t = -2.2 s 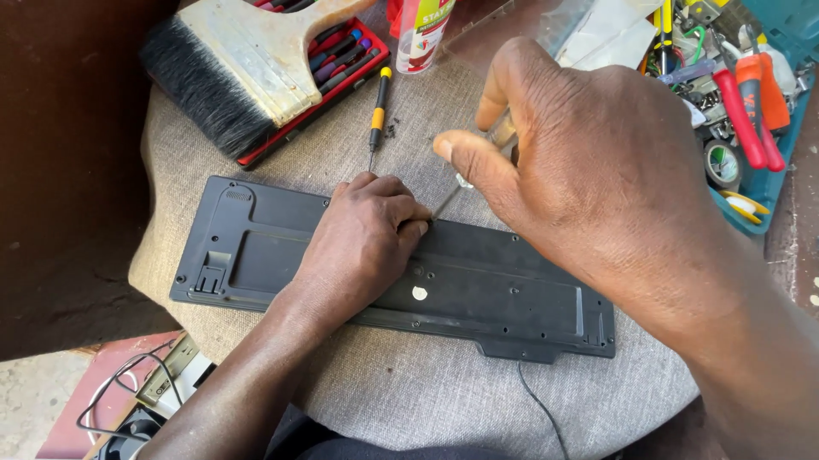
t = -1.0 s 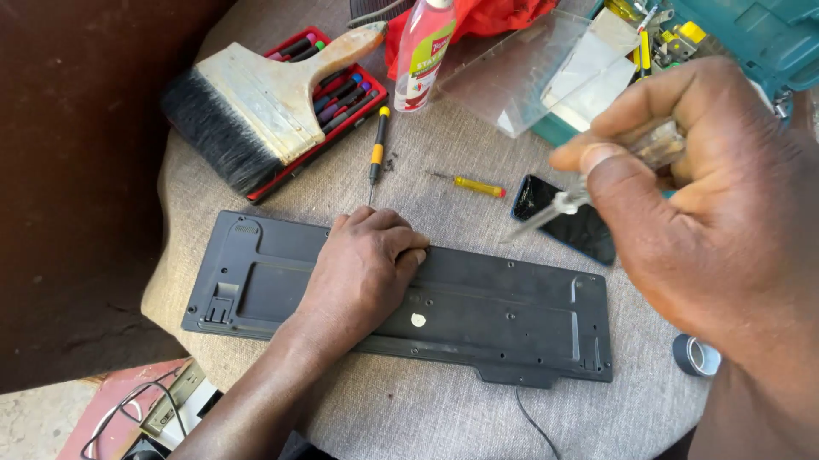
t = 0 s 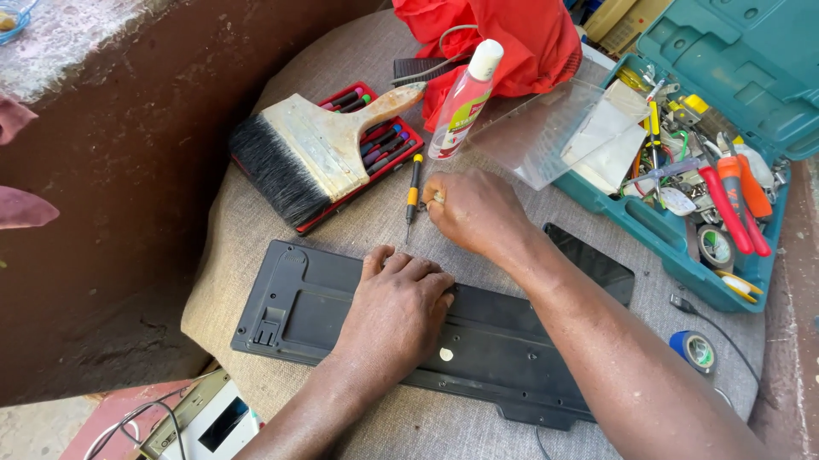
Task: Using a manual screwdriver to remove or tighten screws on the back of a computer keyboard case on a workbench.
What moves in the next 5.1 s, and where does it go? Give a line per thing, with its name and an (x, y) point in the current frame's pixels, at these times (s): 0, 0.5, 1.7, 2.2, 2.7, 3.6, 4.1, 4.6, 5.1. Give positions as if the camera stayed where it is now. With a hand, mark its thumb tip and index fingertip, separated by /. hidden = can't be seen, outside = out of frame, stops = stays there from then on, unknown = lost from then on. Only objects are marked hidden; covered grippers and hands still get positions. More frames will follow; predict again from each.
clear-handled tester screwdriver: (439, 197) (440, 199) (566, 301) (562, 295) (643, 288) (650, 287) (634, 284) stops
left hand: (450, 295)/(450, 286) (449, 296)/(449, 285) (450, 296)/(450, 283) (450, 296)/(448, 283) (485, 304)/(477, 302) (514, 305)/(533, 304) stops
right hand: (434, 203)/(428, 199) (431, 206)/(432, 208) (546, 302)/(543, 309) (540, 301)/(545, 309) (602, 286)/(609, 278) (678, 277)/(682, 237) (657, 271)/(660, 231) (653, 268)/(655, 227) (652, 267)/(655, 227)

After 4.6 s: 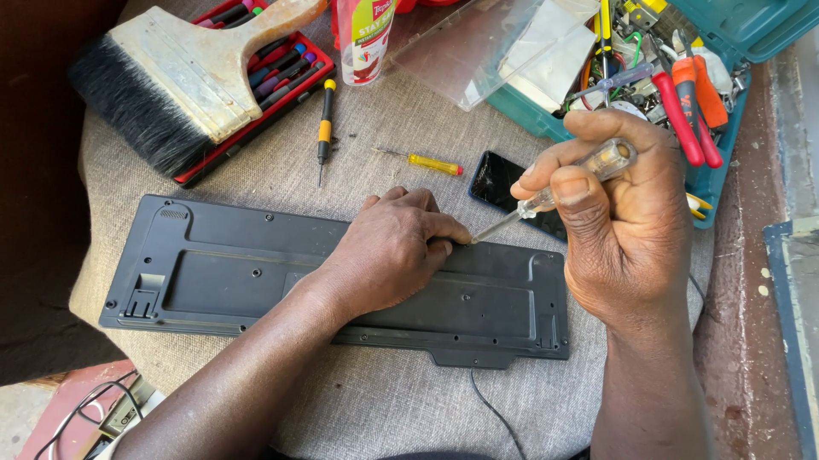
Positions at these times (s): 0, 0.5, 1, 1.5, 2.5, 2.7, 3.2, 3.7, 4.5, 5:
left hand: (446, 245)/(469, 243) (445, 244)/(468, 245) (446, 245)/(468, 243) (444, 244)/(466, 243) (444, 246)/(464, 241) (445, 247)/(464, 242) (445, 247)/(462, 243) (446, 246)/(463, 242) (446, 247)/(450, 243) (447, 246)/(450, 249)
right hand: (571, 177)/(578, 128) (569, 176)/(578, 127) (541, 177)/(587, 110) (548, 192)/(583, 115) (531, 179)/(563, 119) (533, 175)/(560, 120) (527, 174)/(570, 103) (523, 169)/(568, 104) (534, 178)/(568, 97) (552, 205)/(579, 127)

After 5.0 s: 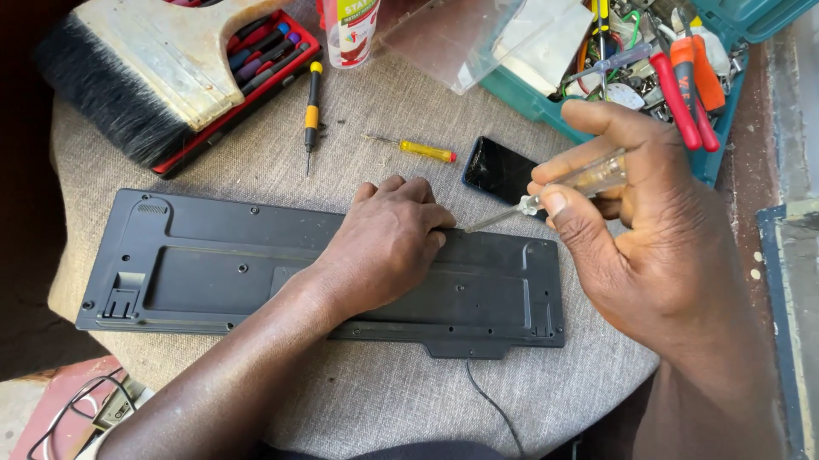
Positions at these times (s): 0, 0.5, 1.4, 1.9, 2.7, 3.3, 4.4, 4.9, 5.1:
clear-handled tester screwdriver: (548, 197) (537, 194) (511, 205) (523, 182) (534, 179) (552, 193) (523, 193) (515, 197) (601, 202)
right hand: (550, 195)/(578, 113) (537, 209)/(540, 136) (481, 228)/(492, 207) (484, 158)/(565, 132) (554, 196)/(563, 122) (528, 193)/(670, 193) (510, 188)/(546, 163) (492, 191)/(520, 148) (616, 183)/(660, 134)

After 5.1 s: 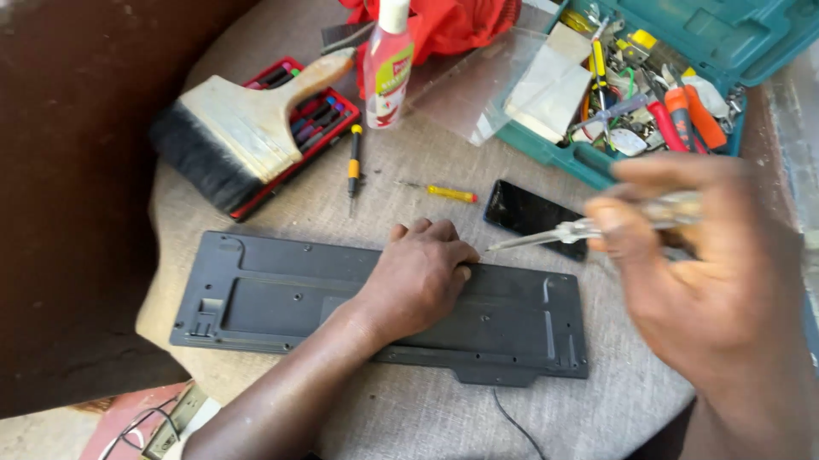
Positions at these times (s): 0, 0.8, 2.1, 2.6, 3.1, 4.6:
clear-handled tester screwdriver: (591, 227) (768, 303) (650, 326) (587, 320) (584, 323) (533, 314)
left hand: (466, 272)/(472, 266) (364, 178)/(366, 179) (378, 290)/(376, 296) (405, 306)/(407, 314) (394, 298)/(396, 314) (399, 298)/(399, 311)
right hand: (600, 212)/(632, 174) outside (705, 311)/(721, 285) (631, 301)/(649, 267) (622, 307)/(645, 271) (550, 301)/(578, 281)

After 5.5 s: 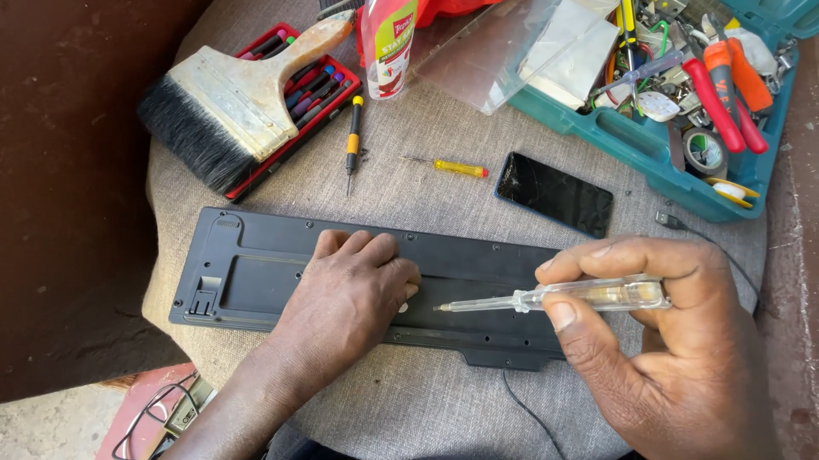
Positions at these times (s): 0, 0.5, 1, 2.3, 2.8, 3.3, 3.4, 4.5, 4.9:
clear-handled tester screwdriver: (548, 299) (527, 278) (515, 281) (500, 290) (493, 286) (477, 272) (472, 269) (434, 255) (419, 262)
left hand: (413, 287)/(406, 292) (408, 286)/(411, 292) (411, 281)/(406, 296) (411, 278)/(405, 296) (412, 278)/(404, 298) (414, 279)/(404, 298) (413, 278)/(403, 298) (401, 270)/(409, 282) (398, 272)/(409, 281)
right hand: (557, 307)/(602, 261) (538, 284)/(577, 238) (527, 291)/(555, 246) (516, 305)/(530, 260) (506, 301)/(517, 264) (475, 290)/(496, 233) (464, 285)/(492, 224) (420, 264)/(414, 178) (418, 267)/(397, 177)

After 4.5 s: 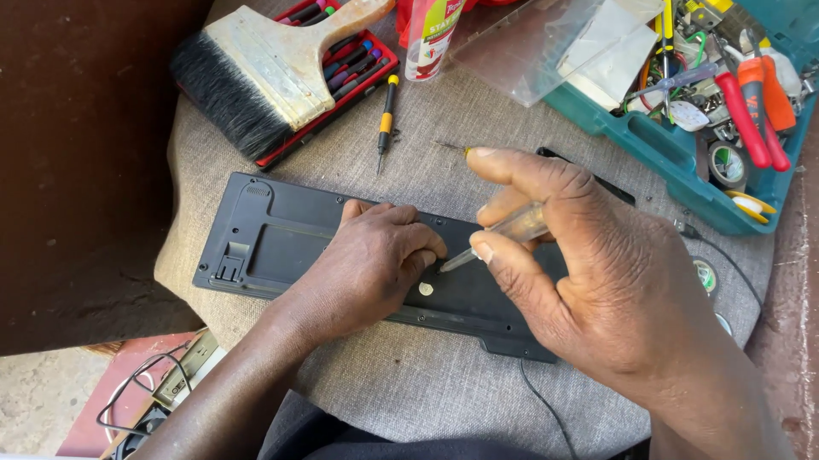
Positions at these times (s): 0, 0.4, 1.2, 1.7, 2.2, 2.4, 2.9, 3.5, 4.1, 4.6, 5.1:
clear-handled tester screwdriver: (498, 236) (485, 241) (480, 238) (486, 237) (488, 230) (492, 237) (494, 234) (492, 238) (493, 235) (495, 233) (498, 228)
right hand: (480, 245)/(488, 156) (483, 247)/(473, 154) (459, 255)/(474, 150) (480, 238)/(482, 136) (469, 230)/(475, 144) (445, 217)/(484, 154) (461, 233)/(496, 156) (487, 243)/(494, 145) (483, 248)/(498, 171) (474, 248)/(496, 161) (471, 233)/(516, 169)

